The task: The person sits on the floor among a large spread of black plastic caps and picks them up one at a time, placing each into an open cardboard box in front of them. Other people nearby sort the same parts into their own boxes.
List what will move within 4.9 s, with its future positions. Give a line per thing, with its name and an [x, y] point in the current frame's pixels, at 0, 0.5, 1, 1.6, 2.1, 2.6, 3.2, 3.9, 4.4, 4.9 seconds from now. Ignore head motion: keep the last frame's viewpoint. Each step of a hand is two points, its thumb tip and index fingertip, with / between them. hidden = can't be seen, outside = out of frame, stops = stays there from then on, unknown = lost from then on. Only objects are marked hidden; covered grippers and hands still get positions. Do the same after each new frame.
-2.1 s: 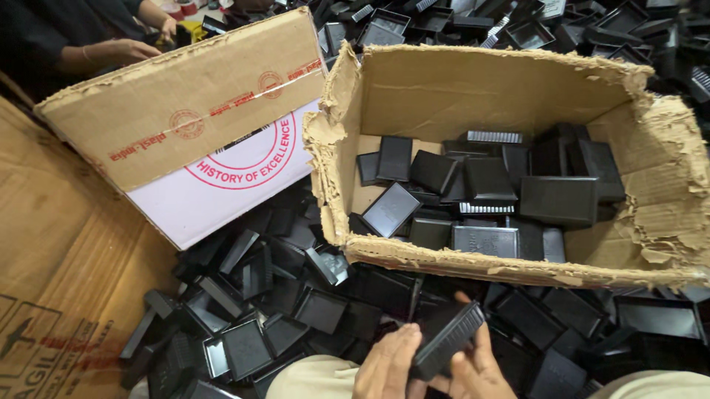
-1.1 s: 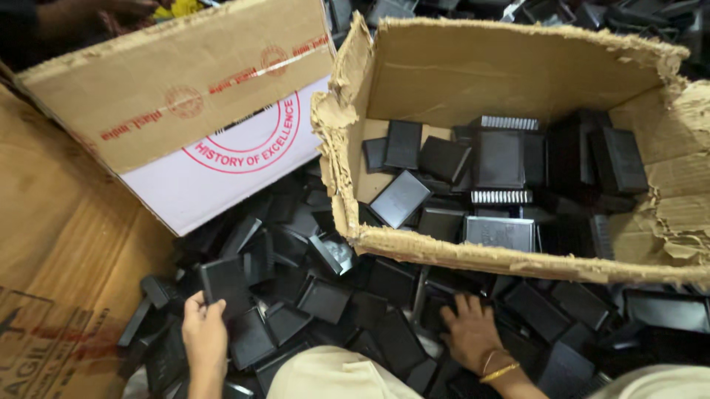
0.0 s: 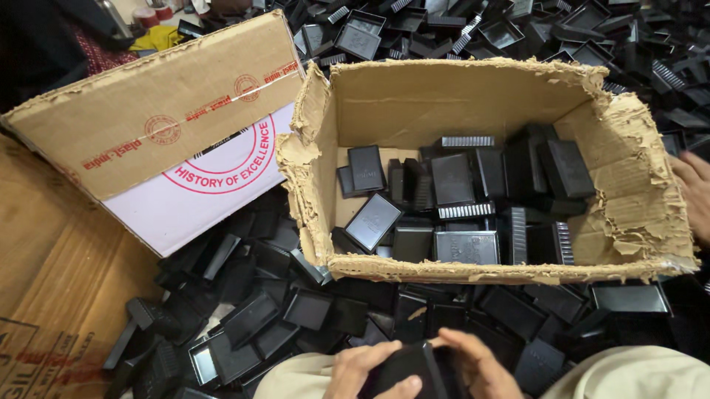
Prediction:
black plastic cap: [406, 374] [409, 368] [425, 372] [445, 365] [489, 124] [473, 183] stops
black plastic cap: hidden hidden hidden hidden hidden [316, 272] [416, 367] [426, 363] [434, 359] [452, 354]
left hand: [416, 384]/[409, 363] [417, 377]/[402, 349] [440, 395]/[429, 370] [387, 380]/[385, 341] [237, 313]/[235, 305] [320, 257]/[302, 260] [408, 395]/[399, 351] [425, 394]/[423, 353] outside/[437, 354] [427, 384]/[414, 336]
right hand: [484, 357]/[442, 333] [480, 369]/[456, 328] [469, 385]/[461, 342] [493, 375]/[464, 336] [419, 363]/[421, 334] [421, 360]/[425, 339] [459, 384]/[451, 328] [460, 396]/[459, 316] [465, 383]/[470, 316] [471, 371]/[477, 336]

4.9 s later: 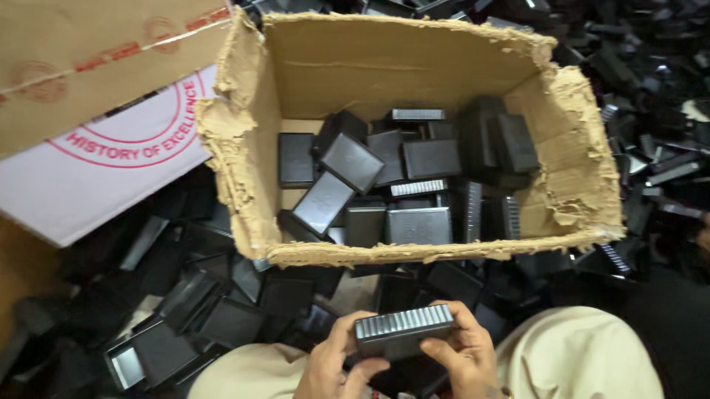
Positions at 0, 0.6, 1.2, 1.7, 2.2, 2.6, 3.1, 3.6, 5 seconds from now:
black plastic cap: [404, 330] [549, 99] hidden hidden hidden hidden hidden hidden hidden
black plastic cap: hidden hidden [404, 299] [400, 308] [434, 327] [435, 325] [453, 319] [516, 86] [419, 163]
left hand: [379, 363]/[367, 316] [385, 305]/[384, 303] [404, 327]/[397, 270] [394, 317]/[373, 307] [431, 360]/[416, 311] [424, 370]/[424, 317] [420, 357]/[427, 302] [387, 300]/[365, 268] [408, 324]/[397, 270]
right hand: [422, 345]/[427, 310] [477, 247]/[486, 224] [481, 279]/[494, 279] [493, 293]/[510, 284] [466, 362]/[476, 287] [481, 356]/[491, 271] [483, 321]/[486, 271] [438, 268]/[452, 182] [502, 239]/[539, 242]

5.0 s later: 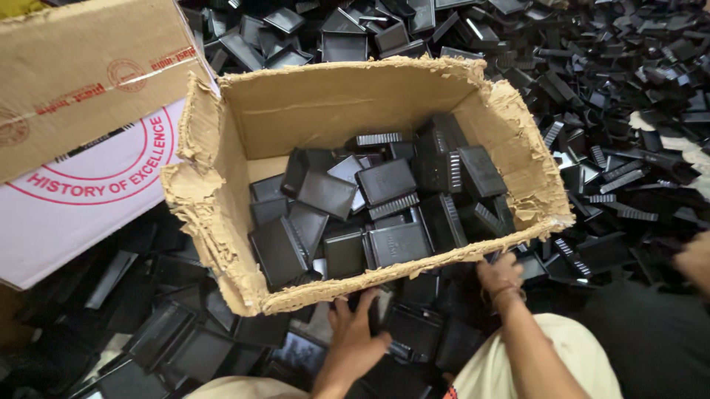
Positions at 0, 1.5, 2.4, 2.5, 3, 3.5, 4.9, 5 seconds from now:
black plastic cap: [364, 308] [414, 346] [439, 122] [349, 159] stops
black plastic cap: [413, 330] [413, 330] [413, 330] [413, 330] [409, 343] [434, 345] [413, 135] [413, 135]
left hand: [385, 344]/[373, 290] [415, 384]/[398, 334] [397, 378]/[400, 345] outside/[424, 372] [407, 383]/[393, 318] [423, 381]/[419, 321] [425, 357]/[452, 322] [425, 363]/[458, 329]
right hand: [474, 252]/[509, 253] [432, 381]/[435, 303] [570, 178]/[619, 149] [624, 199]/[645, 191] [524, 284]/[518, 266] [469, 384]/[462, 305] [530, 267]/[520, 267] [489, 308]/[469, 284]

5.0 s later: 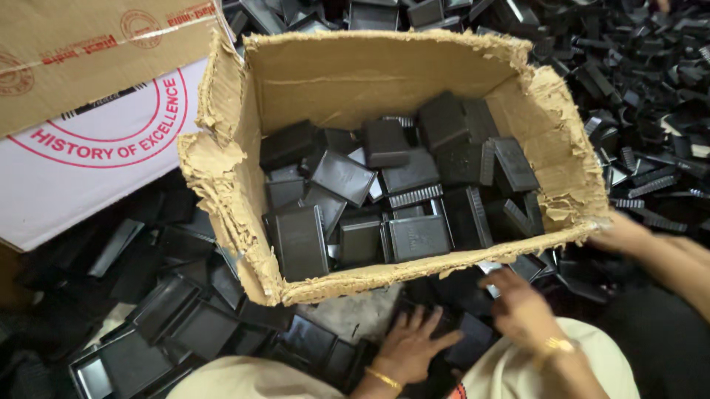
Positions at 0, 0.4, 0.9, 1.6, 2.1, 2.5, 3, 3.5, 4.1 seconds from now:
black plastic cap: hidden [377, 318] [417, 350] [383, 339] [383, 333] [382, 331] [386, 325] [396, 335] [414, 317]
left hand: [429, 358]/[467, 327] [380, 341]/[394, 293] [419, 376]/[405, 306] [367, 322]/[392, 302] [364, 316]/[385, 297] [365, 322]/[382, 303] [375, 327]/[385, 300] [385, 339]/[404, 303] [408, 352]/[410, 305]
right hand: [500, 308]/[481, 282] [463, 315]/[461, 283] [430, 390]/[424, 343] [465, 288]/[472, 288] [534, 290]/[525, 272] [527, 290]/[514, 280] [475, 268]/[499, 250] [474, 322]/[470, 274] [444, 355]/[428, 308]

